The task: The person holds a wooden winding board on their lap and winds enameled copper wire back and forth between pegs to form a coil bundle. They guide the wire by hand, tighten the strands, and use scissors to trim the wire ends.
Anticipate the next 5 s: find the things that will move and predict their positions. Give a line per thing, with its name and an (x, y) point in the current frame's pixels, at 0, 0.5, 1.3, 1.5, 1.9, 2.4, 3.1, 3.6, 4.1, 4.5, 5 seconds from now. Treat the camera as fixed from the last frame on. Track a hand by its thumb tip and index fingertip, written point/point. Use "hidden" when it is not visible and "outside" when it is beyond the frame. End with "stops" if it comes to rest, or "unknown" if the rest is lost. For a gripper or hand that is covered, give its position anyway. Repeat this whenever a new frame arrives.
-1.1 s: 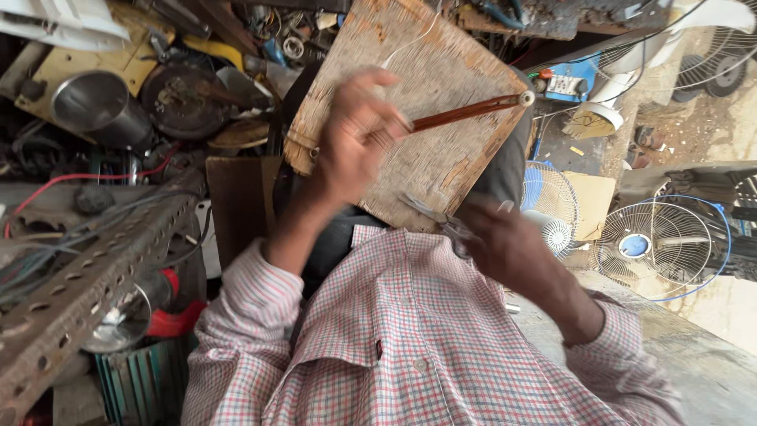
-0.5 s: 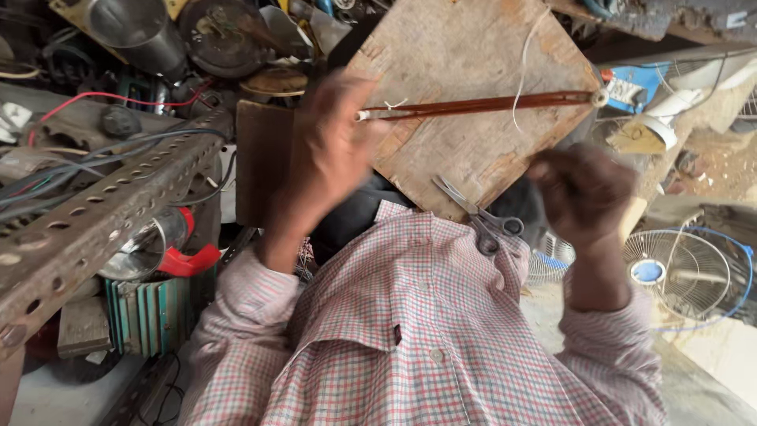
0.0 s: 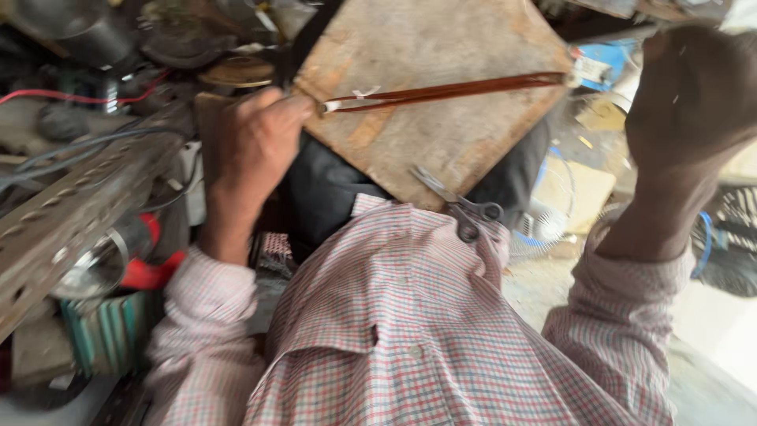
white string: (541, 41) (607, 90) (517, 113) (505, 103) (505, 110) (486, 105) (514, 98) (508, 104) (480, 112) (465, 91) (486, 102)
left hand: (303, 115)/(303, 113) (348, 124)/(344, 102) (365, 117)/(345, 117) (374, 123)/(348, 115) (360, 117)/(343, 121) (362, 111)/(347, 121) (393, 134)/(379, 121) (384, 103)/(379, 100) (374, 93)/(367, 90) (371, 128)/(365, 121) (375, 128)/(373, 111)
right hand: (668, 53)/(661, 55) (634, 49)/(633, 65) (413, 114)/(417, 106) (392, 100)/(392, 89) (395, 113)/(399, 102) (386, 120)/(379, 109) (407, 116)/(405, 113) (401, 115)/(396, 100) (393, 141)/(379, 99) (376, 121)/(370, 109) (401, 119)/(402, 115)

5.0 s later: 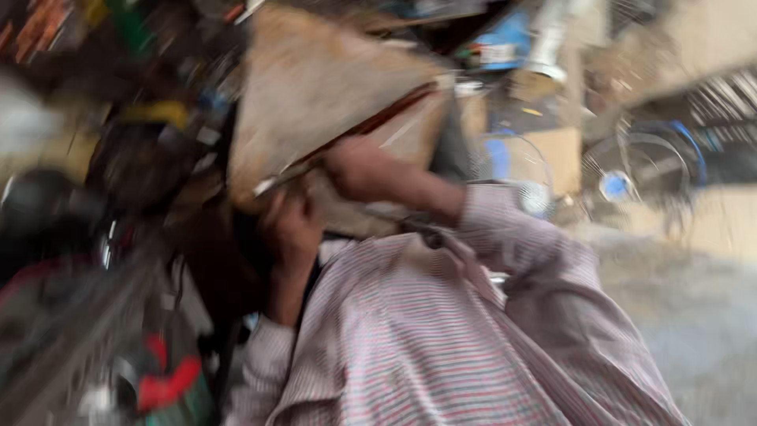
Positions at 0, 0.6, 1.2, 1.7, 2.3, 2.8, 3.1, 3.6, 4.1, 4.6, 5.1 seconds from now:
white string: (402, 130) (413, 129) (403, 135) (403, 134) (398, 140) (403, 139) (410, 137) (408, 147) (405, 146) (402, 145) (413, 134)
left hand: (312, 195)/(305, 182) (328, 185)/(321, 184) (318, 200)/(315, 199) (311, 176)/(308, 166) (316, 176)/(306, 161) (315, 177)/(312, 172) (316, 174)/(307, 170) (309, 184)/(306, 178) (319, 160)/(310, 150) (312, 169)/(301, 155) (307, 164)/(300, 155)
right hand: (335, 177)/(335, 173) (325, 176)/(318, 169) (326, 180)/(328, 172) (327, 179)/(326, 169) (329, 174)/(326, 167) (330, 174)/(330, 172) (338, 178)/(338, 172) (321, 191)/(314, 174) (336, 163)/(334, 149) (327, 167)/(325, 161) (346, 176)/(345, 174)

